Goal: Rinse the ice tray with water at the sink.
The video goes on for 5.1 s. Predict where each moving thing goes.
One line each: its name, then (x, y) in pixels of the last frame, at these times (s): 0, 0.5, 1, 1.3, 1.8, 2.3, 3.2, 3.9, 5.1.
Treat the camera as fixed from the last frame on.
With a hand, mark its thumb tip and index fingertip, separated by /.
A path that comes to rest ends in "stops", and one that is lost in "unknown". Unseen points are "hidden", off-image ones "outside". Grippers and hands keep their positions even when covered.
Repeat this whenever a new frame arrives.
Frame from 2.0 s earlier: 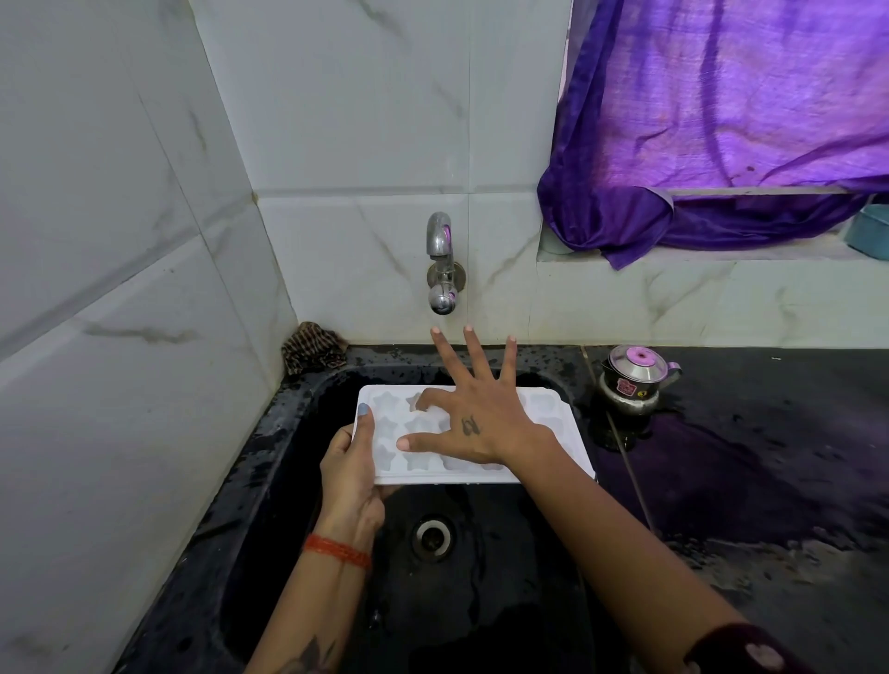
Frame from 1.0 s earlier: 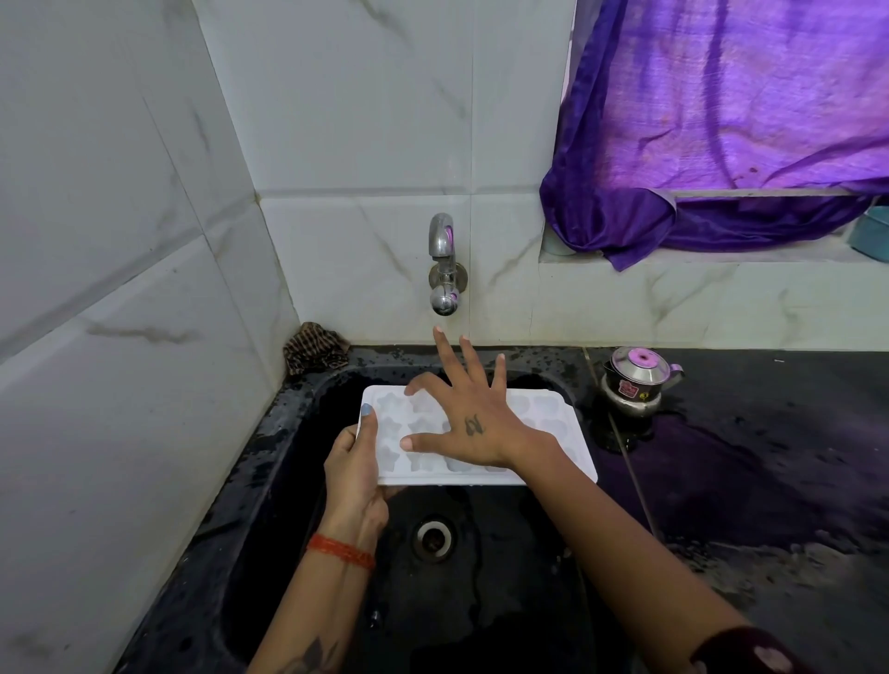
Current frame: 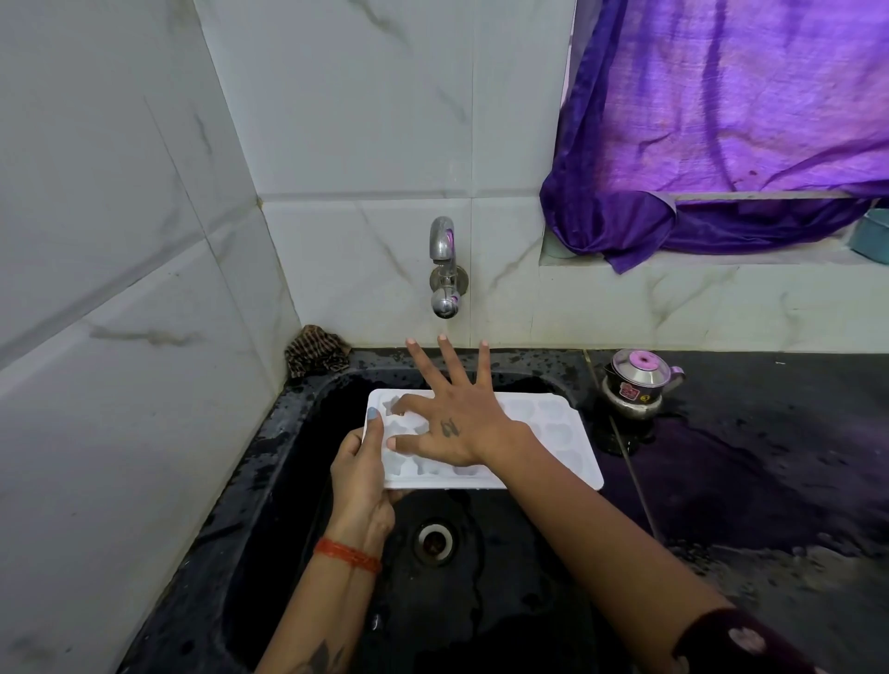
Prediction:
white plastic ice tray: (478, 438) (479, 445) (469, 439) (446, 431) (426, 419) (428, 424) stops
left hand: (376, 404)/(393, 423) (377, 408)/(394, 427) (369, 404)/(385, 424) (350, 402)/(365, 420) (330, 399)/(345, 414) (334, 400)/(347, 416) (336, 402)/(351, 418) stops
right hand: (385, 437)/(389, 404) (386, 446)/(387, 418) (382, 440)/(377, 402) (420, 422)/(421, 373) (490, 420)/(503, 400) (491, 424)/(499, 412) (490, 430)/(496, 414) (488, 425)/(500, 405) (475, 428)/(481, 408)

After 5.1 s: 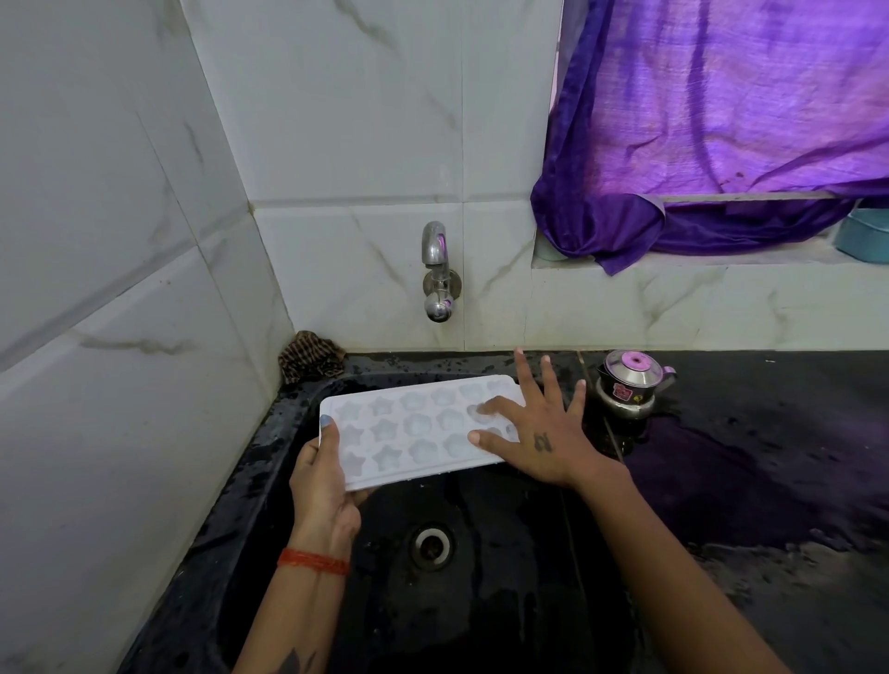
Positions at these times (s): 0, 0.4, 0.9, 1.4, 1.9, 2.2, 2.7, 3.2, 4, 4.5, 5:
white plastic ice tray: (428, 431) (431, 432) (431, 431) (433, 432) (434, 432) (436, 434) (435, 431) (438, 435) (440, 433) stops
left hand: (333, 410)/(349, 425) (335, 411)/(349, 428) (337, 411)/(352, 423) (340, 412)/(353, 425) (338, 413)/(354, 426) (341, 413)/(356, 427) (340, 413)/(356, 423) (343, 412)/(362, 424) (347, 412)/(362, 423) stops
right hand: (470, 431)/(476, 411) (467, 437)/(471, 426) (466, 435)/(475, 419) (469, 437)/(484, 434) (469, 435)/(473, 422) (472, 438)/(482, 434) (468, 439)/(479, 418) (450, 444)/(446, 423) (453, 447)/(450, 424) (454, 448)/(457, 437) (457, 447)/(454, 426)

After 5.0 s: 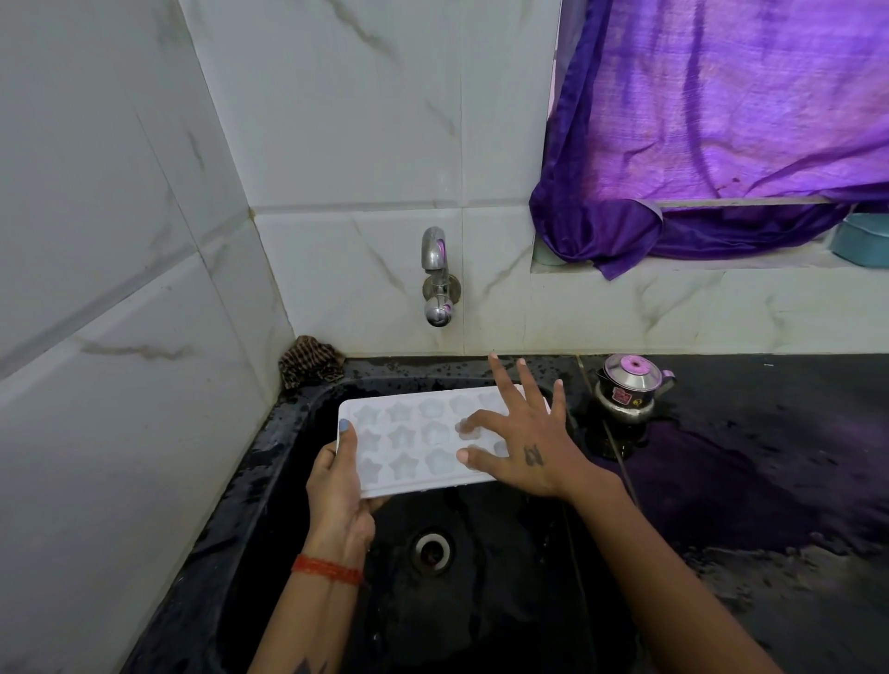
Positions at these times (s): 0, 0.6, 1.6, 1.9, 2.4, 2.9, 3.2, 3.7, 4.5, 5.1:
white plastic ice tray: (446, 439) (454, 440) (455, 441) (457, 442) (459, 441) (461, 446) (464, 444) (463, 445) (467, 445) (474, 447)
left hand: (353, 416)/(367, 430) (358, 415)/(373, 430) (357, 416)/(374, 432) (359, 418)/(374, 432) (361, 417)/(376, 429) (361, 421)/(377, 436) (363, 419)/(381, 435) (362, 419)/(380, 437) (363, 419)/(383, 435) (371, 420)/(391, 435)
right hand: (458, 451)/(454, 430) (424, 454)/(423, 437) (424, 457)/(430, 446) (429, 458)/(437, 442) (403, 458)/(411, 438) (400, 464)/(399, 448) (401, 463)/(409, 448) (401, 467)/(401, 450) (378, 463)/(380, 442) (379, 461)/(383, 450)

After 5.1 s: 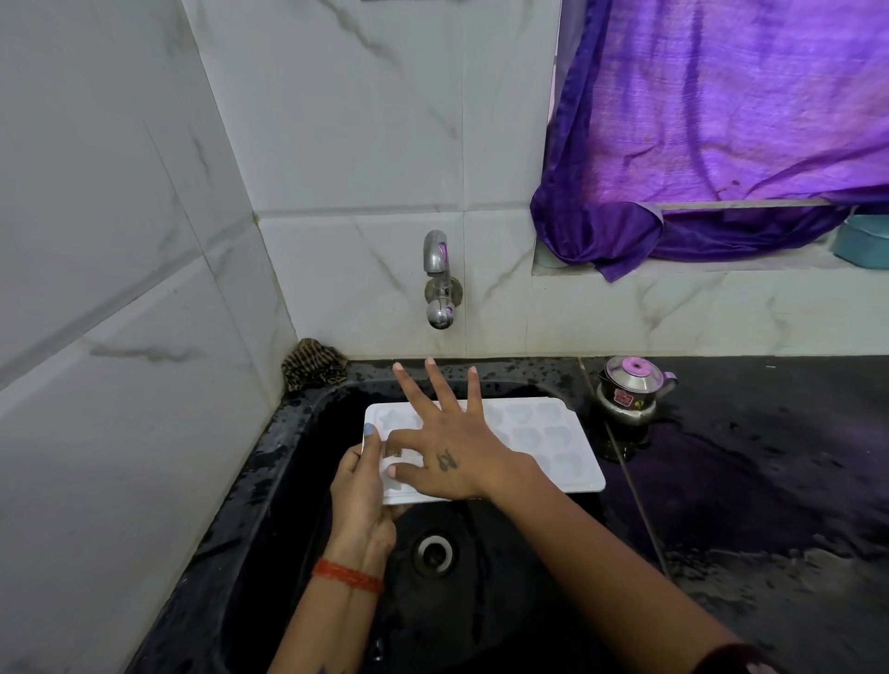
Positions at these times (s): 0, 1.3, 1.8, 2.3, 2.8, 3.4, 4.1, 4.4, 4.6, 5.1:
white plastic ice tray: (476, 449) (434, 426) (431, 424) (433, 424) (430, 422) (432, 423) (434, 427) stops
left hand: (374, 422)/(393, 436) (340, 410)/(358, 422) stops
right hand: (381, 462)/(385, 452) (500, 428)/(517, 409) (496, 432)/(503, 420) (501, 432)/(523, 443) (501, 430)/(505, 421) (507, 430)/(516, 420) (505, 436)/(522, 434) (489, 438)/(494, 425) (484, 447)/(477, 429) (482, 446)/(500, 449)

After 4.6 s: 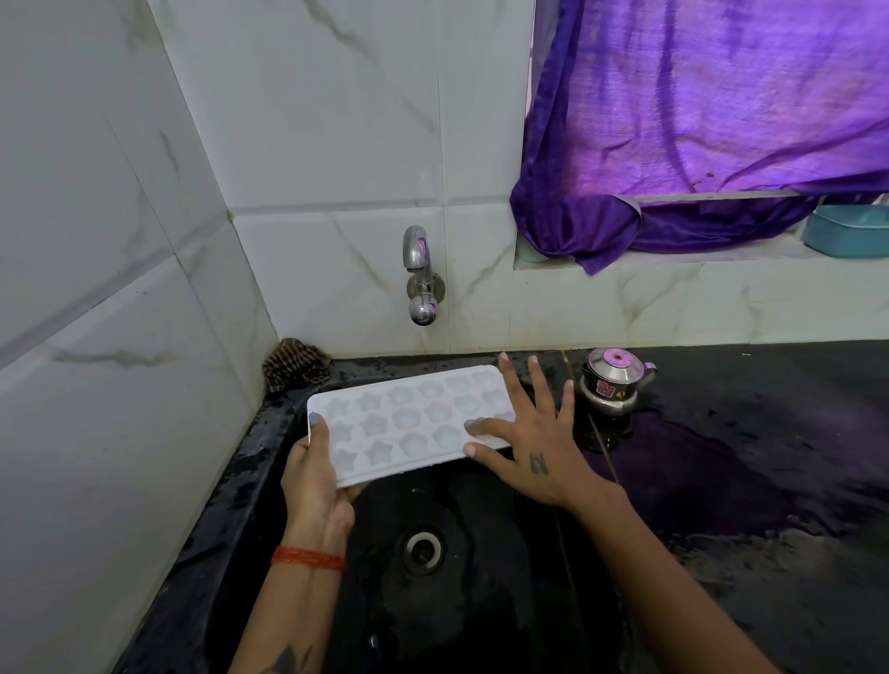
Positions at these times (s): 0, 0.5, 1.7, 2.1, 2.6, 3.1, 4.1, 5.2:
white plastic ice tray: (418, 424) (420, 426) (420, 425) (420, 425) (422, 425) (423, 425) (427, 427) (436, 430)
right hand: (468, 442)/(461, 424) (466, 442)/(485, 444) (467, 438)/(484, 438) (464, 447)/(467, 432) (462, 441)/(470, 423) (449, 448)/(437, 438) (450, 451)/(437, 444) (421, 460)/(411, 450)

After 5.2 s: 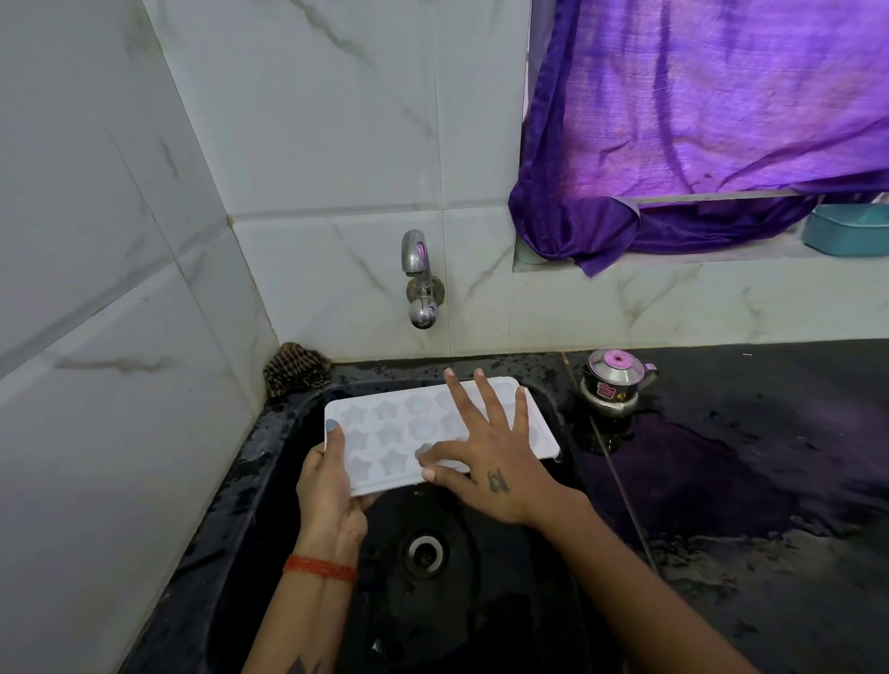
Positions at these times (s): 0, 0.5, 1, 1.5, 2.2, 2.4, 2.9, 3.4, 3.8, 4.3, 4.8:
left hand: (337, 415)/(354, 427) (344, 415)/(359, 428) (342, 416)/(360, 427) (342, 415)/(356, 430) (343, 414)/(358, 426) (343, 414)/(358, 425) (344, 412)/(358, 425) (345, 415)/(364, 428) (347, 419)/(367, 429) stops
right hand: (420, 464)/(411, 454) (423, 466)/(433, 464) (422, 466)/(428, 465) (423, 466)/(415, 457) (425, 466)/(425, 457) (424, 465)/(414, 456) (423, 464)/(430, 460) (397, 475)/(398, 463) (393, 477)/(390, 468) (395, 479)/(403, 471) (394, 477)/(399, 472)

